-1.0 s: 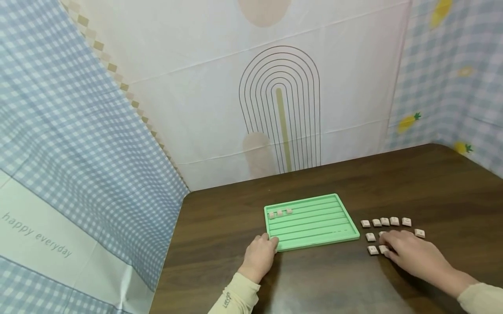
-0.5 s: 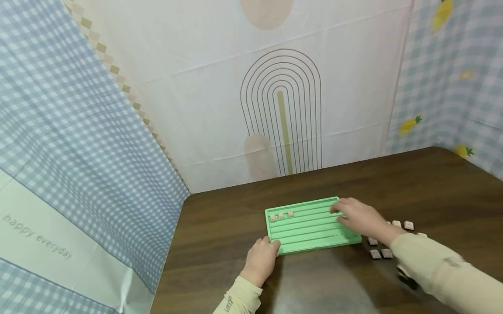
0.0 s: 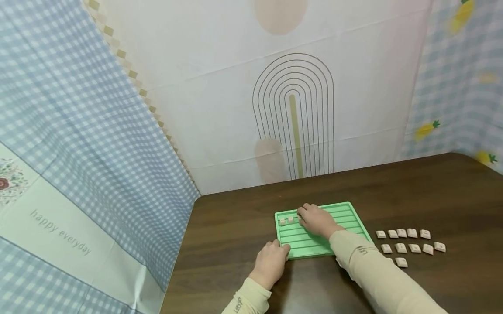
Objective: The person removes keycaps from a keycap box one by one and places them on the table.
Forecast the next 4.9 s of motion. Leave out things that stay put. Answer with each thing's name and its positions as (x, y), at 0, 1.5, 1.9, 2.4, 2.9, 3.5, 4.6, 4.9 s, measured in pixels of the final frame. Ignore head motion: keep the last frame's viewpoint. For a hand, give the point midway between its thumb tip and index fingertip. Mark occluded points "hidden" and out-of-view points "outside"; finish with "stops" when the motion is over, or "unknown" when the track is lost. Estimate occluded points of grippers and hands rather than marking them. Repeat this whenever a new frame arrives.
pale pink keycap: (291, 219) (291, 219) (291, 219) (291, 219) hidden hidden (432, 261) (432, 261)
right hand: (300, 217) (414, 260) (405, 249) (307, 222) (292, 218) (328, 215) (426, 260) (379, 234)

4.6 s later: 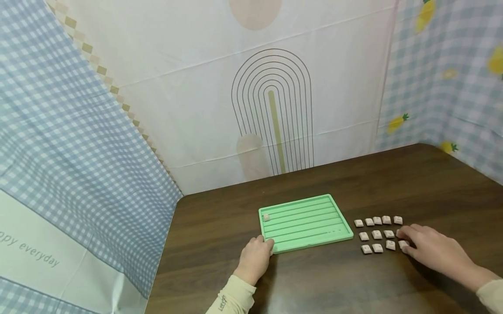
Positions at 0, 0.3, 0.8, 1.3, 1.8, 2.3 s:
pale pink keycap: (266, 216) (266, 216) (266, 216) (272, 214) (278, 212) hidden
right hand: (399, 245) (356, 223) (277, 215) (266, 216) (280, 212) (386, 220)

